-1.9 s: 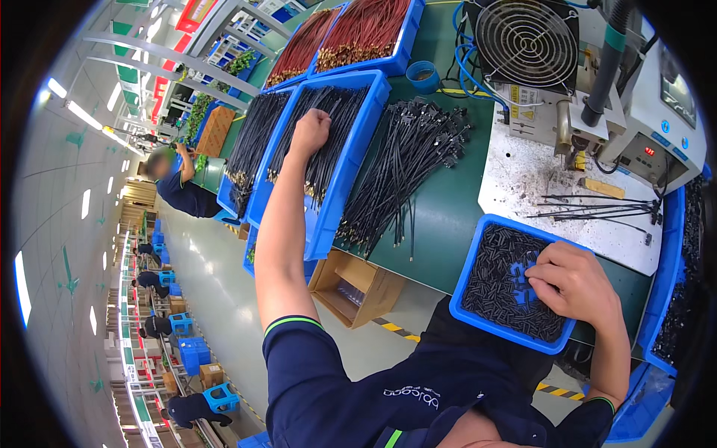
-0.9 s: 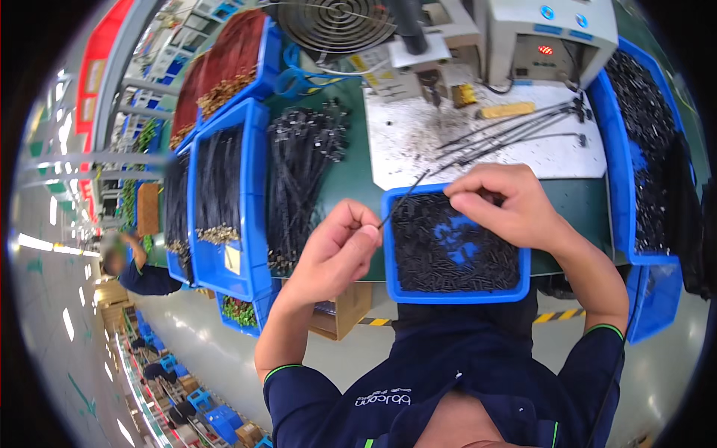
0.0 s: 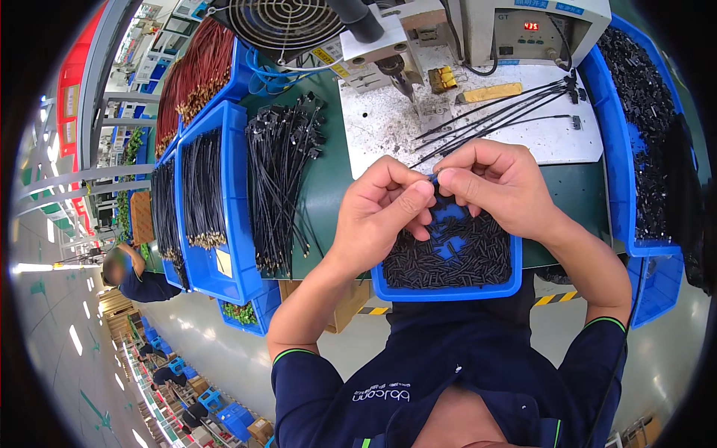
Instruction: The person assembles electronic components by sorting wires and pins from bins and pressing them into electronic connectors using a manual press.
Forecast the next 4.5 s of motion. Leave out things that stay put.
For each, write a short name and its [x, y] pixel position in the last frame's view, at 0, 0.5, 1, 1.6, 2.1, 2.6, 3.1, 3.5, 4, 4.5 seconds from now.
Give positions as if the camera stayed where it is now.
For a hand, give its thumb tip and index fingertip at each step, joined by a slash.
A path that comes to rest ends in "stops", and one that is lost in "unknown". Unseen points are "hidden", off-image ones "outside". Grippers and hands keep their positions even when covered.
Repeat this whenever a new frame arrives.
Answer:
pair of black wires: [431, 179] [429, 171] [429, 171] [430, 175] [434, 175] [428, 176] [405, 173] [353, 163] [357, 141] [401, 112]
left hand: [421, 189]/[420, 189] [413, 183]/[415, 187] [419, 183]/[416, 187] [421, 185]/[421, 187] [424, 186]/[423, 190] [417, 187]/[416, 193] [385, 182]/[387, 189] [337, 161]/[339, 172] [343, 146]/[347, 152] [389, 115]/[391, 122]
right hand: [444, 178]/[437, 178] [454, 158]/[442, 150] [453, 164]/[438, 156] [444, 183]/[437, 176] [443, 179]/[436, 165] [501, 141]/[490, 140] [664, 184]/[664, 177] [656, 159]/[653, 150] [654, 131]/[655, 125] [529, 141]/[523, 121]

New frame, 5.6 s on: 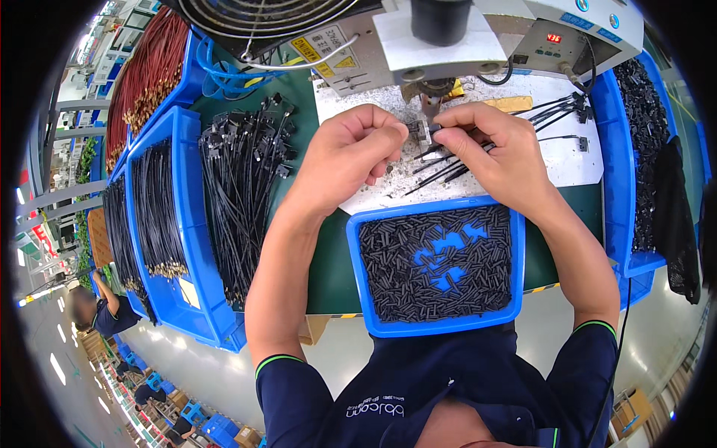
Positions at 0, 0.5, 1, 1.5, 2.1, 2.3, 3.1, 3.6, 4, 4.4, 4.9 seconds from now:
pair of black wires: [411, 130] [413, 129] [414, 129] [413, 128] [414, 130] [414, 129] [415, 145] [421, 185] [430, 208] [359, 231] hidden
small black connector: [435, 129] [432, 128] [433, 129] [432, 130] [432, 129] [431, 130] [436, 141] [447, 180] [458, 202] [391, 245] hidden
left hand: [401, 131]/[399, 138] [404, 130]/[400, 140] [404, 130]/[398, 139] [403, 130]/[397, 138] [406, 129]/[400, 139] [402, 127]/[398, 138] [400, 145]/[400, 151] [409, 190]/[405, 188] [416, 228]/[404, 225] [346, 241]/[338, 240] [179, 170]/[174, 164]
right hand: [443, 136]/[441, 124] [441, 138]/[441, 128] [441, 138]/[442, 127] [443, 138]/[441, 126] [444, 137]/[444, 128] [441, 139]/[440, 126] [447, 147]/[447, 133] [458, 182]/[464, 173] [471, 211]/[473, 196] [464, 225]/[467, 211] [443, 279]/[438, 258]

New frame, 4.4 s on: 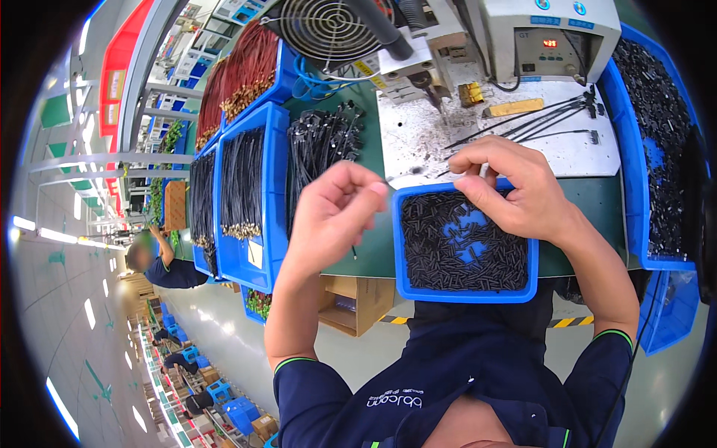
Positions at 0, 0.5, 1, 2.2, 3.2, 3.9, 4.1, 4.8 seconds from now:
pair of black wires: hidden hidden hidden [357, 186] [448, 174] [451, 174] [454, 179] [459, 185]
left hand: [379, 190]/[375, 192] [269, 147]/[266, 143] [254, 159]/[252, 160] [345, 203]/[345, 205] [441, 189]/[436, 191] [443, 186]/[440, 189] [446, 193]/[442, 192] [453, 192]/[449, 193]
right hand: [462, 183]/[464, 172] [464, 250]/[461, 231] [470, 249]/[471, 243] [452, 213]/[443, 199] [471, 160]/[459, 151] [464, 180]/[456, 149] [465, 180]/[462, 177] [463, 178]/[461, 179]

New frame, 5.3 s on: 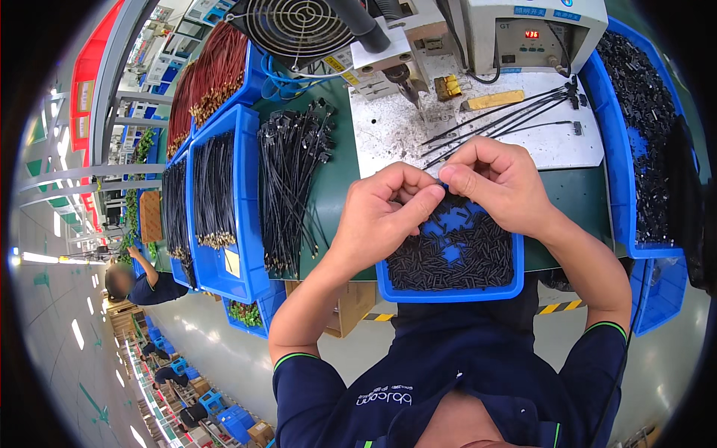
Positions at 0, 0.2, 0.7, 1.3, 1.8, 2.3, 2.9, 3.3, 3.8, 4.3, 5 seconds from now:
pair of black wires: [440, 183] [439, 184] [422, 174] [371, 178] [397, 136] [412, 125] [416, 120] stops
small black connector: hidden hidden hidden hidden hidden [580, 123] [443, 121] [437, 121] stops
left hand: [433, 188]/[427, 190] [432, 194]/[425, 196] [409, 185]/[405, 186] [360, 179]/[355, 185] [387, 144]/[385, 148] [402, 131]/[399, 133] [411, 128]/[401, 130] stops
right hand: [444, 176]/[444, 177] [444, 176]/[444, 177] [686, 171]/[683, 160] [659, 161]/[661, 158] [656, 156]/[661, 152] [586, 132]/[581, 102] [447, 125]/[445, 115] stops

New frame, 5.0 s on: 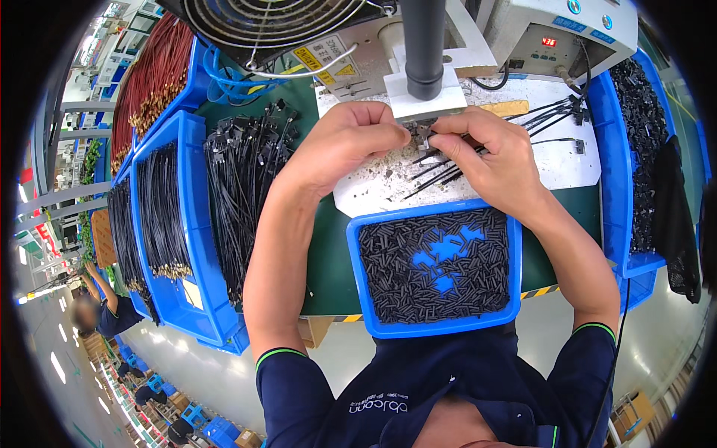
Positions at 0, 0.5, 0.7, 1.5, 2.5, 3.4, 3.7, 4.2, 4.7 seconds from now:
pair of black wires: [412, 133] [413, 133] [412, 133] [427, 169] [368, 252] hidden hidden hidden hidden
small black connector: [430, 134] [430, 134] [429, 133] [449, 166] [391, 233] hidden hidden hidden hidden
pair of black wires: hidden hidden hidden hidden hidden hidden hidden [161, 213] [134, 232]
left hand: [404, 137]/[392, 146] [405, 136]/[396, 142] [403, 138]/[397, 143] [410, 177]/[402, 182] [345, 271]/[337, 272] [153, 189]/[151, 187] [169, 184]/[163, 183] [153, 187]/[150, 193] [111, 208]/[114, 189]
right hand: [440, 143]/[439, 132] [438, 140]/[437, 129] [438, 141]/[434, 128] [456, 173]/[460, 163] [470, 233]/[463, 213] [459, 276]/[460, 269] [456, 271]/[462, 268] [445, 273]/[447, 270] [450, 273]/[449, 269]

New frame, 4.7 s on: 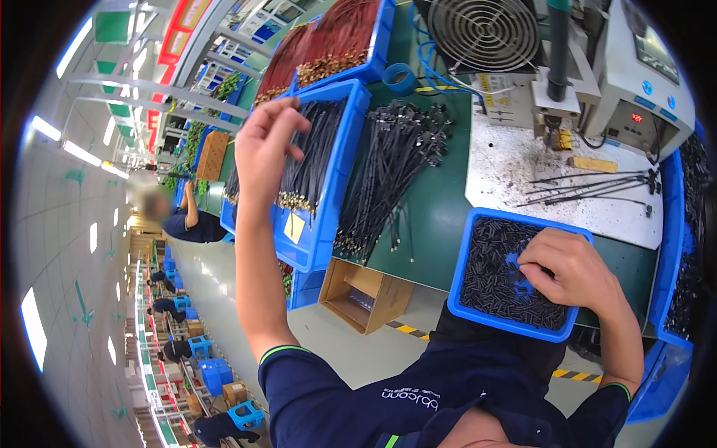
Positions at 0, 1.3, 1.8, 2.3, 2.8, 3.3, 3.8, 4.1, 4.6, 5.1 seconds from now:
pair of black wires: [298, 140] [537, 199] [536, 208] [539, 209] [538, 212] [537, 214] [534, 219] [479, 210] [481, 192] [497, 175]
left hand: [291, 112]/[295, 102] [521, 210]/[519, 212] [528, 213]/[525, 214] [527, 215]/[524, 215] [527, 218]/[523, 217] [528, 218]/[526, 217] [521, 225]/[514, 226] [471, 209]/[465, 212] [470, 190]/[467, 196] [488, 176]/[487, 181]
right hand: [528, 270]/[528, 265] [555, 211]/[548, 203] [547, 218]/[541, 209] [552, 218]/[549, 212] [552, 219]/[550, 214] [539, 231]/[537, 216] [551, 227]/[550, 219] [675, 251]/[676, 243] [693, 216]/[695, 209] [696, 222]/[697, 214]

